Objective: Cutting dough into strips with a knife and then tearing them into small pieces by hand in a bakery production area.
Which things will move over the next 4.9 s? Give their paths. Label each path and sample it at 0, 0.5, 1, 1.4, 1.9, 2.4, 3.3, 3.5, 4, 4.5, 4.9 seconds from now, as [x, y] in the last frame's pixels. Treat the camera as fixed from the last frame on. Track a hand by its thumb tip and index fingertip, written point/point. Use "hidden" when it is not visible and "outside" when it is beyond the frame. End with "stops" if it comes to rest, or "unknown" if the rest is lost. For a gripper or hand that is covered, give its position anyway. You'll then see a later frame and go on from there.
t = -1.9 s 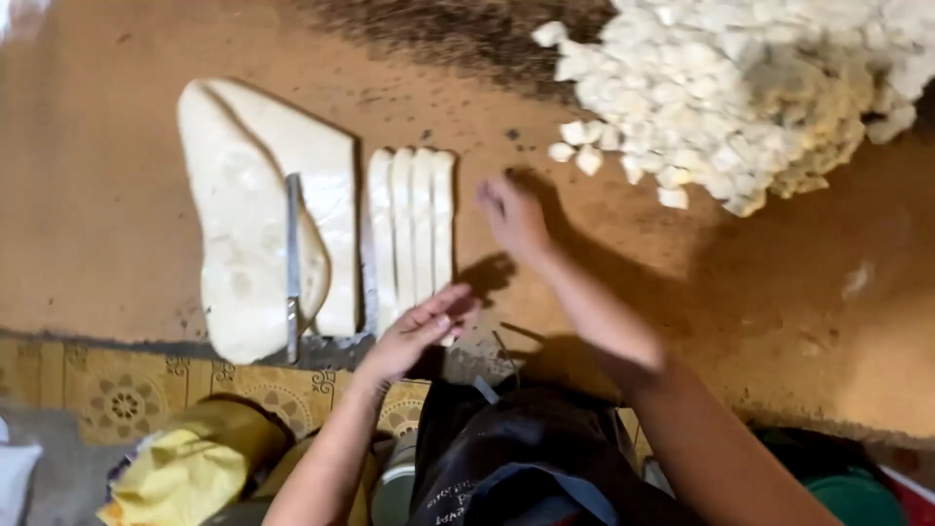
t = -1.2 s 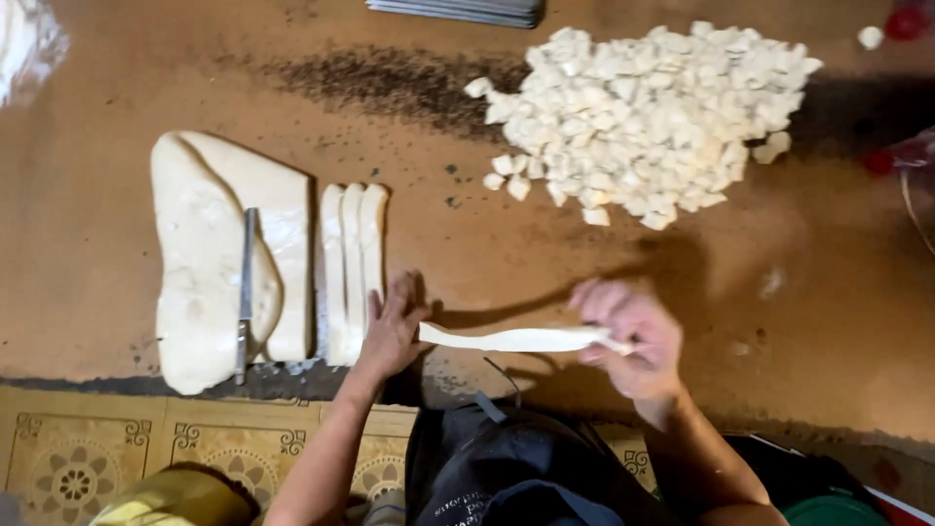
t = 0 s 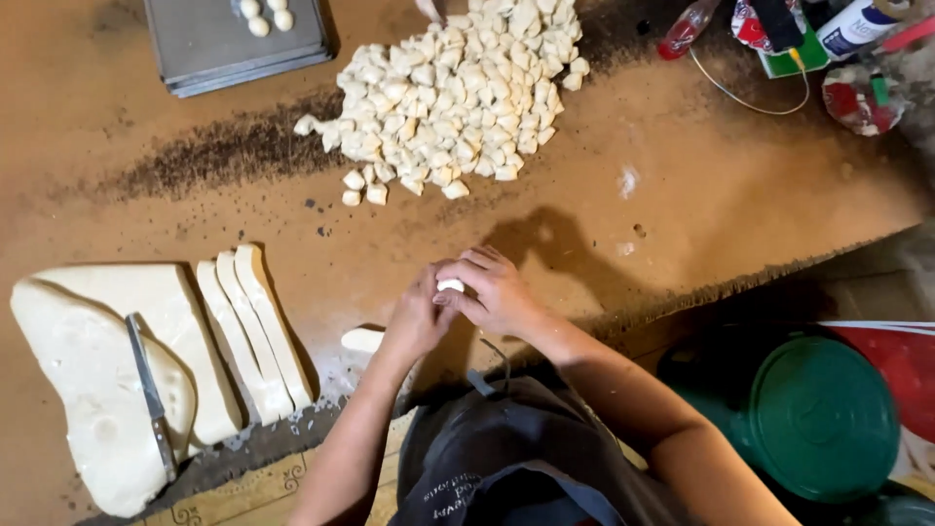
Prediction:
dough strip: [409, 321] [409, 341] [418, 338] [402, 337] [393, 331] [397, 339] [391, 326] [406, 320] [437, 288] [433, 289] [427, 297]
left hand: [460, 301]/[452, 267] [438, 330]/[446, 265] [488, 322]/[471, 331] [466, 308]/[460, 318] [435, 294]/[428, 264] [432, 323]/[426, 278] [427, 322]/[435, 306] [451, 318]/[462, 319] [461, 312]/[456, 321] [434, 295]/[444, 267] [436, 320]/[425, 264]
right hand: [435, 296]/[437, 280] [439, 331]/[446, 305] [469, 306]/[462, 262] [443, 282]/[455, 279] [428, 288]/[430, 285] [422, 328]/[418, 282] [412, 307]/[415, 287] [446, 288]/[452, 263] [434, 283]/[446, 281] [428, 294]/[420, 280] [440, 306]/[442, 258]

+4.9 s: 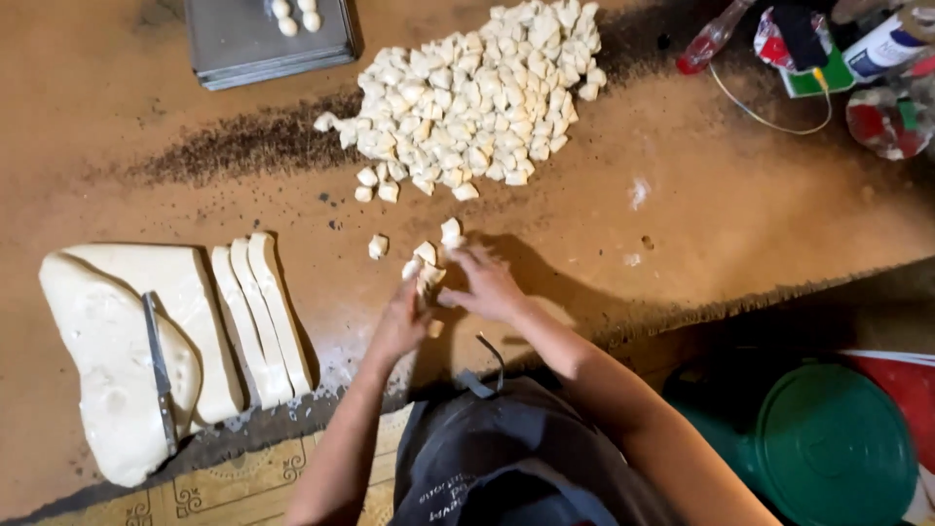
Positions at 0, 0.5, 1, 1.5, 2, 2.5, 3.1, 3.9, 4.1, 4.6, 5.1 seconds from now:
dough strip: [424, 292] [467, 327] [434, 280] [428, 279] [429, 274] [447, 305] hidden hidden hidden hidden hidden
dough strip: [279, 313] [279, 313] [279, 313] [279, 313] [279, 313] [279, 313] [279, 313] [279, 313] [279, 313] [281, 300] [423, 292]
handful of dough pieces: hidden [423, 248] [423, 248] [423, 248] [423, 248] [423, 248] [437, 213] hidden hidden hidden hidden
left hand: [433, 316]/[425, 261] [480, 328]/[489, 322] [437, 307]/[453, 302] [415, 292]/[429, 230] [432, 290]/[436, 255] [461, 306]/[471, 305] [429, 243]/[442, 206] [415, 288]/[432, 300] [358, 337]/[362, 316] [299, 380]/[294, 364] [359, 331]/[356, 322]
right hand: [438, 302]/[442, 256] [454, 277]/[468, 267] [414, 289]/[426, 269] [422, 292]/[418, 279] [436, 287]/[442, 245] [461, 259]/[461, 256] [443, 250]/[445, 219] [395, 304]/[391, 281] [343, 290]/[346, 280] [253, 267]/[256, 250] [470, 261]/[484, 244]

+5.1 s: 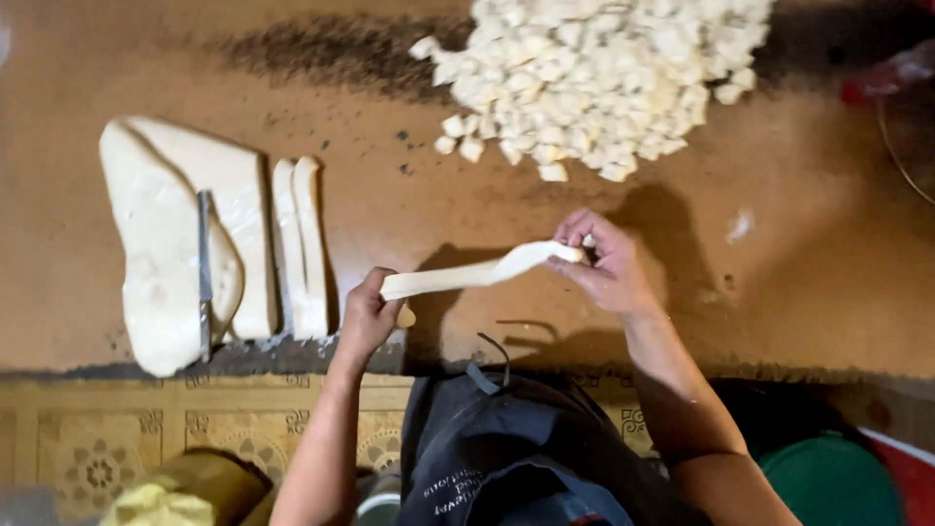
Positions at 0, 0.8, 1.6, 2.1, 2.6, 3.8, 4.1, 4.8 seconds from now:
dough strip: [479, 273] [455, 318] [456, 313] [442, 307] [446, 309] [444, 303] [435, 306] [428, 307]
left hand: [403, 294]/[403, 284] [524, 332]/[529, 322] [539, 333]/[535, 338] [513, 299]/[506, 304] [507, 285]/[525, 250] [489, 286]/[510, 225] [507, 319]/[519, 318] [492, 312]/[499, 310]
right hand: [550, 267]/[571, 254] [511, 312]/[532, 324] [516, 272]/[534, 270] [500, 274]/[512, 262] [502, 284]/[505, 275] [481, 287]/[485, 265] [500, 265]/[522, 264] [494, 273]/[510, 251]

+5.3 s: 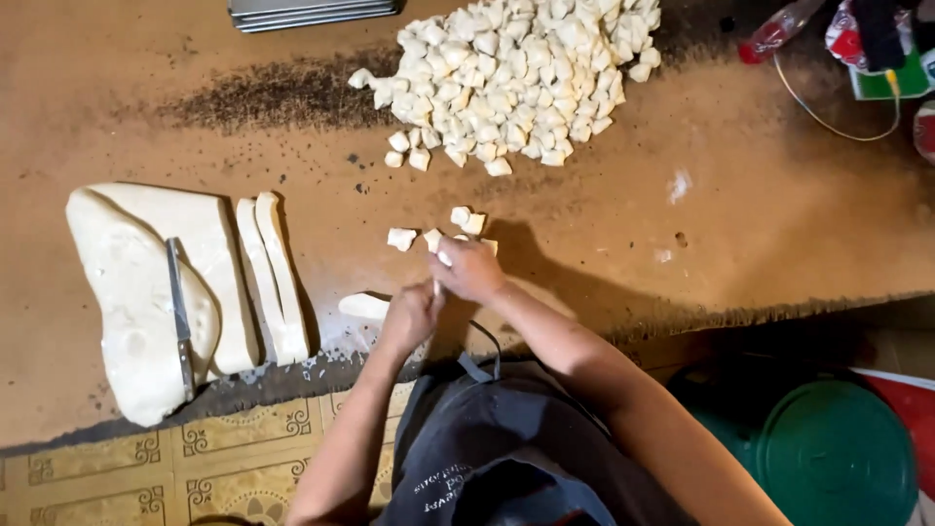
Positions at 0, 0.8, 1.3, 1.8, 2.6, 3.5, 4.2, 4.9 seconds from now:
dough strip: [389, 307] [422, 300] [450, 273] [439, 264] [453, 281] [422, 261] [418, 246] hidden
left hand: [446, 296]/[443, 310] [454, 306]/[467, 302] [459, 286]/[457, 294] [434, 267]/[448, 240] [457, 296]/[455, 304] [428, 280]/[423, 235] [413, 292]/[424, 218] [399, 257]/[374, 217]
right hand: [423, 260]/[440, 258] [455, 268]/[467, 243] [440, 255]/[456, 240] [422, 267]/[426, 255] [435, 253]/[454, 249] [430, 276]/[437, 231] [412, 279]/[423, 237] [469, 297]/[493, 246]

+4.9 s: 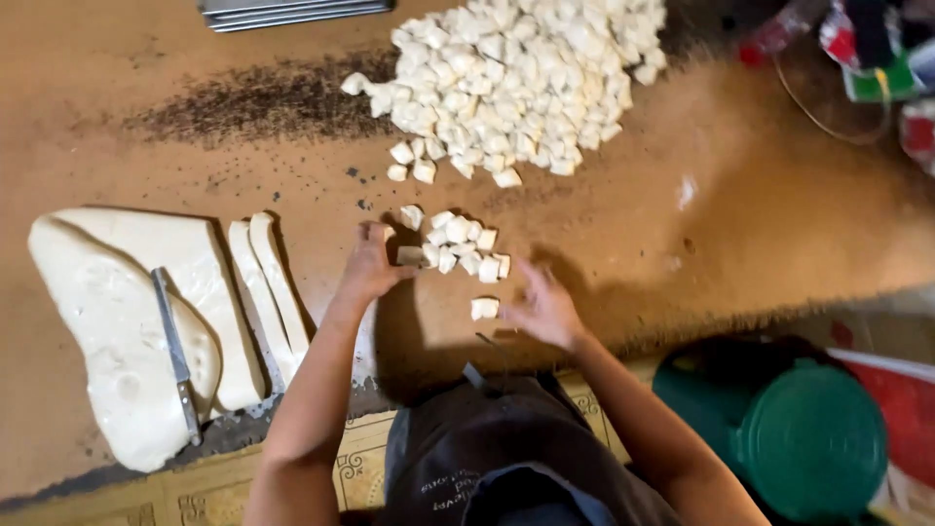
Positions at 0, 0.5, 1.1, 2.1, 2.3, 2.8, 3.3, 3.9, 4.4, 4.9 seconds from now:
dough strip: [262, 304] [262, 304] [262, 304] [360, 340] [403, 335] [374, 342] [382, 328] [392, 333] [376, 320] [386, 327]
handful of dough pieces: [457, 245] [389, 169] [343, 102] stops
left hand: [418, 276]/[388, 233] [424, 206]/[380, 162] [387, 363]/[387, 336] [263, 369]/[257, 360] [329, 351]/[335, 331] [448, 346]/[422, 285] [444, 326]/[454, 299] [450, 324]/[463, 277] [439, 314]/[445, 268] [468, 339]/[474, 335]
right hand: [495, 317]/[516, 261] [423, 179]/[405, 127] [369, 283]/[373, 282] [450, 339]/[455, 313] [491, 339]/[510, 321] [395, 364]/[421, 365] [426, 326]/[434, 305] [446, 330]/[443, 310] [454, 305]/[465, 266] [473, 290]/[488, 267]

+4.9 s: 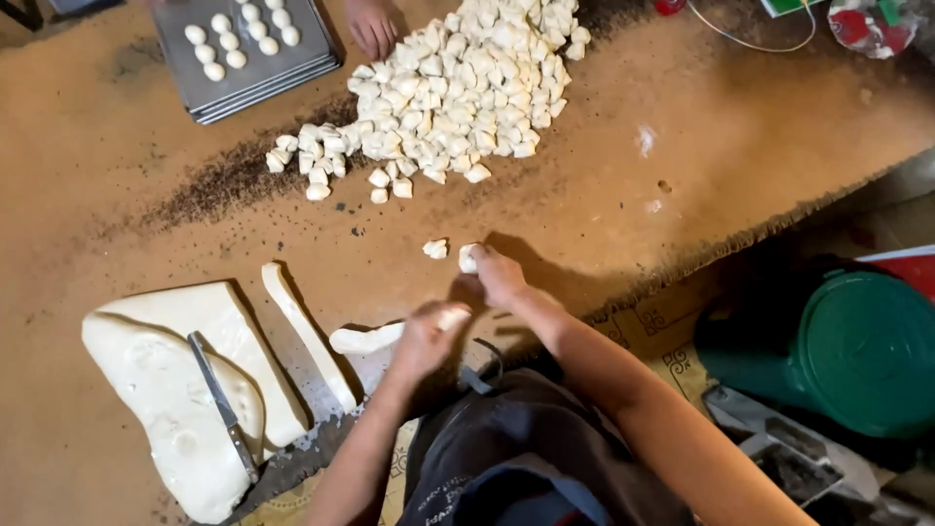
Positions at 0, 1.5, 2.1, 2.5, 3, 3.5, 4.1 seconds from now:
dough strip: [392, 333] [374, 337] [371, 339] [376, 333] [405, 308] stops
left hand: [465, 320]/[469, 315] [440, 324]/[436, 304] [430, 321]/[430, 313] [425, 330]/[425, 299] [404, 315]/[390, 263] [413, 324]/[400, 272] [429, 324]/[416, 286]
right hand: [463, 282]/[472, 257] [428, 311]/[429, 262] [441, 306]/[420, 264] [395, 319]/[400, 297] [397, 316]/[395, 306] [413, 311]/[409, 276] [428, 307]/[427, 260]

